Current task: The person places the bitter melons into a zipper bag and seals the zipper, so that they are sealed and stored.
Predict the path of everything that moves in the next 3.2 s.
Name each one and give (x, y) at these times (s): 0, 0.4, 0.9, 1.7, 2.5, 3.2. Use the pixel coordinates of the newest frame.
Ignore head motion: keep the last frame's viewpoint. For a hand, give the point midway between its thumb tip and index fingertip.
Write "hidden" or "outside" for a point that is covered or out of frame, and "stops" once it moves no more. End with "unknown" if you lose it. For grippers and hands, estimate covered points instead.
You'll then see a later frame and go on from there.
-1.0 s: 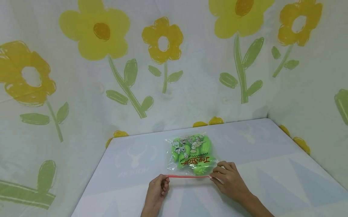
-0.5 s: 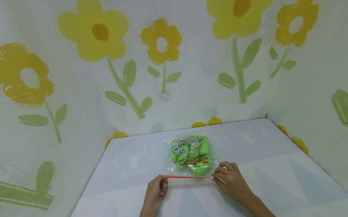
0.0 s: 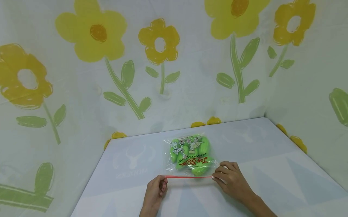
right hand: (211, 179) (214, 179) (216, 179) (220, 179) (223, 178) unknown

